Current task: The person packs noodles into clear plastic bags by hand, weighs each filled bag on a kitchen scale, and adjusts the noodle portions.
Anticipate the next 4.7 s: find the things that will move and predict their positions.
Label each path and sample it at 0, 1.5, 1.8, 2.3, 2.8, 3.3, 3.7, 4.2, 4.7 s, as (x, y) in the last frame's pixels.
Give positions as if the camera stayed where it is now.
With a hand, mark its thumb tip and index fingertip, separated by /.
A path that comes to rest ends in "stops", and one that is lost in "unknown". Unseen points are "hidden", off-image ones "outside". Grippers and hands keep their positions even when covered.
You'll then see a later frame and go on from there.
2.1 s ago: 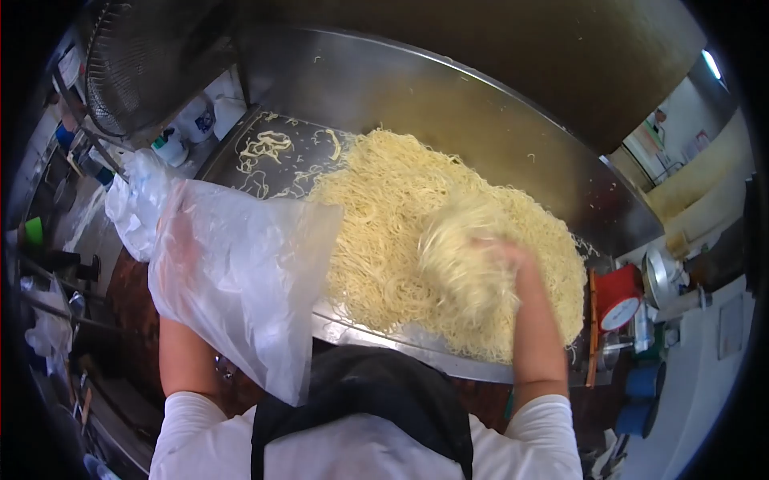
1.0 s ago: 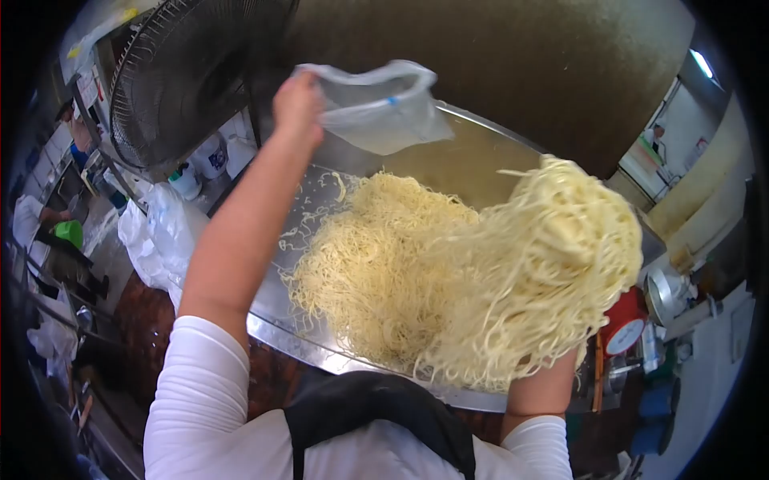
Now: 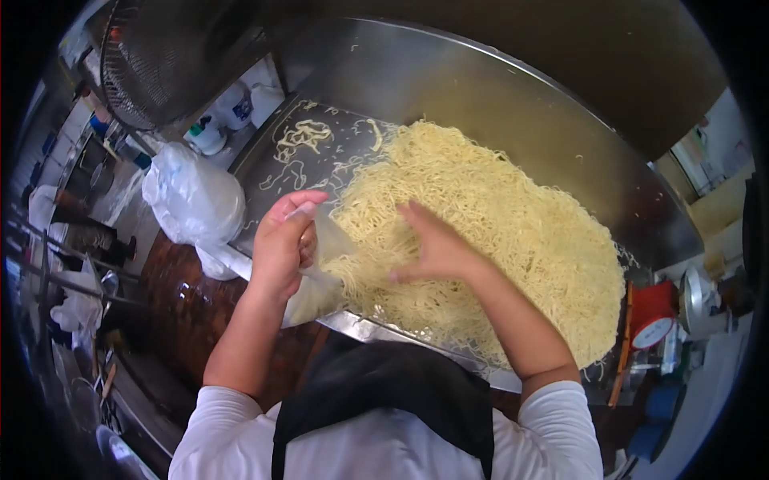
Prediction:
clear plastic bag: (315, 270) hidden (341, 262) (303, 276) (305, 267) (326, 278) (307, 273) (314, 237) (290, 264)
large handful of yellow noodles: hidden (385, 183) (374, 261) (315, 271) (330, 255) (334, 239) (306, 255) hidden hidden
left hand: (311, 205)/(322, 200) (339, 182)/(360, 132) (328, 245)/(326, 222) (289, 214)/(296, 206) (284, 264)/(293, 234) (330, 254)/(330, 236) (288, 287)/(279, 264) (309, 235)/(316, 228) (241, 219)/(252, 212)
right hand: (396, 266)/(400, 207) (446, 167)/(441, 104) (399, 258)/(400, 241) (313, 281)/(300, 262) (351, 258)/(355, 247) (387, 262)/(400, 241) (386, 234)/(404, 178) (312, 277)/(306, 262) (345, 276)/(353, 265)

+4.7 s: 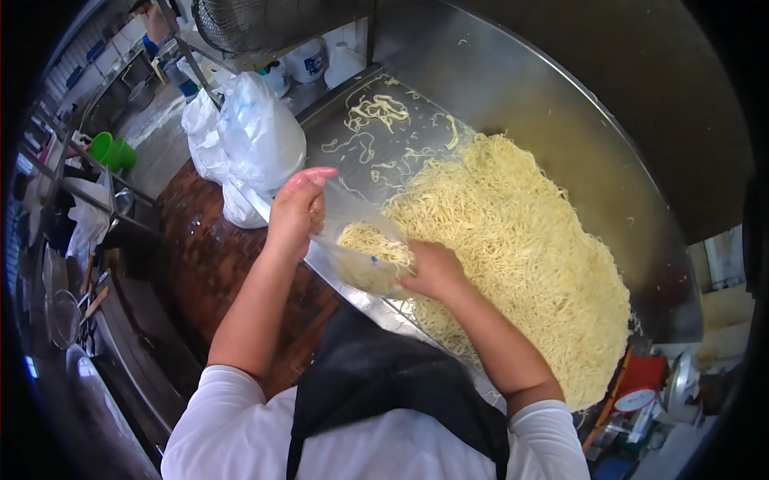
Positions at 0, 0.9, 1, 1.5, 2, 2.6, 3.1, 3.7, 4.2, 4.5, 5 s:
clear plastic bag: (363, 246) (379, 261) (379, 259) (373, 257) (446, 326) (558, 467) (661, 445) (701, 411) (694, 407) (692, 409) (689, 397)
left hand: (322, 181)/(334, 178) (336, 254)/(339, 237) (344, 243)/(349, 225) (389, 198)/(401, 196) (464, 327)/(480, 317) (570, 407)/(569, 406) (691, 411)/(693, 409) unknown
right hand: (404, 270)/(412, 260) (506, 227)/(514, 222) (486, 223)/(489, 219) (381, 258)/(382, 242) (474, 297)/(465, 292) (583, 479)/outside (642, 478)/(643, 479) unknown

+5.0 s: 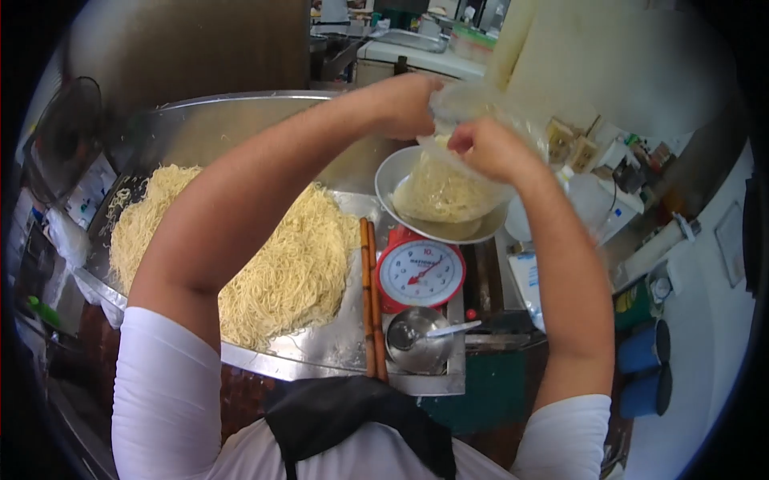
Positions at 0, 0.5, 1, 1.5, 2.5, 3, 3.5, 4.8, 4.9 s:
clear plastic bag: (457, 174) (444, 180) (450, 174) (455, 186) (445, 183) (450, 185) (443, 187) (457, 181) (462, 188)
small clump of noodles: hidden hidden (476, 46) (476, 67) (307, 18) (119, 116) hidden hidden hidden
small clump of noodles: hidden hidden hidden hidden hidden hidden hidden (461, 28) (475, 39)
left hand: (426, 127)/(433, 101) (476, 118)/(484, 97) (472, 53)/(486, 59) (462, 62)/(483, 69) unknown
right hand: (461, 158)/(453, 145) (479, 130)/(479, 125) (499, 79)/(502, 63) (495, 56)/(487, 68) (481, 146)/(482, 142) (460, 152)/(451, 138) (442, 171)/(432, 159) (494, 43)/(484, 60) (506, 11)/(490, 22)

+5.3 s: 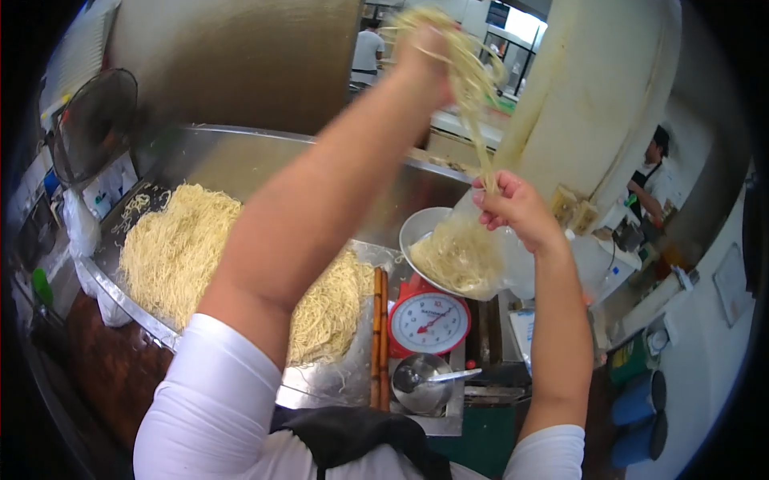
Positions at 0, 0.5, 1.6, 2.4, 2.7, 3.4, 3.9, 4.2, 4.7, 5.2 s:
small clump of noodles: (459, 60) (161, 141) hidden hidden hidden hidden hidden hidden hidden hidden
few noodle strands: hidden hidden hidden hidden hidden (218, 166) (218, 201) (191, 211) (251, 256) (233, 265)
left hand: (434, 22)/(451, 27) (171, 137)/(171, 136) (484, 217)/(467, 211) (277, 307)/(272, 303) (277, 260)/(268, 267) (208, 117)/(215, 135) (219, 158)/(224, 176) (190, 171)/(195, 190) (245, 235)/(252, 249) (226, 222)/(226, 230)
right hand: (479, 198)/(479, 189) (512, 192)/(507, 187) (485, 249)/(503, 248) (508, 231)/(509, 226) (385, 232)/(387, 224) (284, 304)/(291, 305) (239, 270)/(256, 249) (274, 304)/(284, 285) (250, 283)/(260, 293) (244, 300)/(247, 298)

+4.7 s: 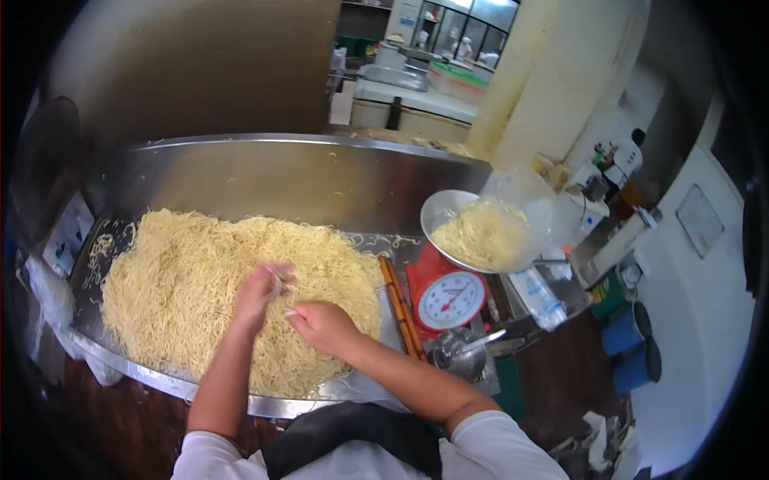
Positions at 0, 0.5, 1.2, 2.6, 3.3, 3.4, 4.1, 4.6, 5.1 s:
clear plastic bag: (495, 228) (495, 228) (495, 228) (512, 231) (511, 229) (510, 229) (464, 276) (356, 378) (350, 362)
few noodle strands: (281, 286) (272, 304) (325, 316) hidden hidden hidden hidden hidden hidden
left hand: (269, 264)/(279, 277) (261, 259)/(262, 269) (304, 305)/(317, 299) (515, 222)/(499, 217) (499, 201)/(490, 179) (493, 206)/(484, 186) (395, 204)/(400, 205) (302, 379)/(304, 382) (354, 377)/(348, 363)
right hand: (292, 315)/(301, 321) (290, 335)/(286, 330) (328, 289)/(321, 299) (515, 200)/(509, 198) (546, 200)/(548, 181) (546, 207)/(547, 194) (538, 203)/(531, 202) (399, 398)/(397, 343) (348, 367)/(346, 357)

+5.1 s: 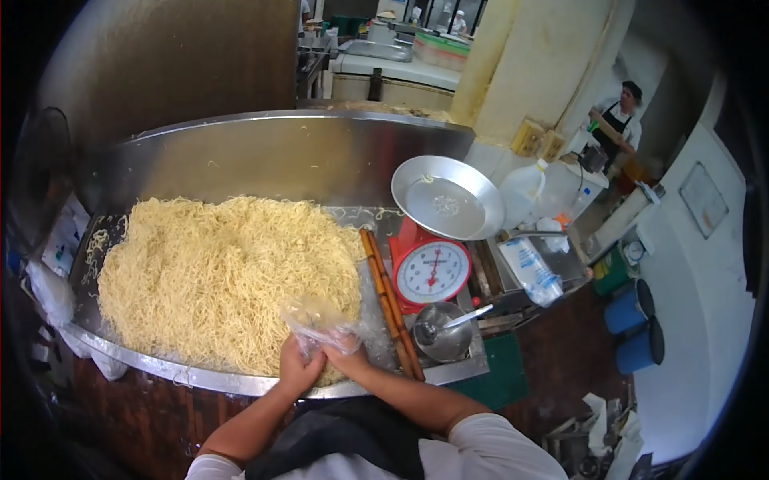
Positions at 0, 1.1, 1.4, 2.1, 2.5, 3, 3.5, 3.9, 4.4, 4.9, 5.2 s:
clear plastic bag: (324, 338) (328, 346) (337, 355) (329, 352) (324, 361) (322, 367) (320, 371) (329, 367) (344, 370) (275, 469) outside
left hand: (323, 354)/(318, 339) (327, 360)/(322, 338) (328, 351)/(325, 329) (314, 361)/(308, 356) (314, 351)/(319, 331) (311, 362)/(306, 356) (316, 358)/(308, 370) (319, 353)/(317, 357) (340, 359)/(336, 354) (252, 476)/outside unknown
right hand: (320, 343)/(319, 332) (301, 332)/(300, 346) (318, 364)/(324, 355) (314, 369)/(321, 373) (324, 337)/(319, 338) (316, 359)/(315, 337) (320, 364)/(312, 354) (322, 356)/(320, 352) (338, 362)/(344, 361) (307, 424)/(302, 417) outside

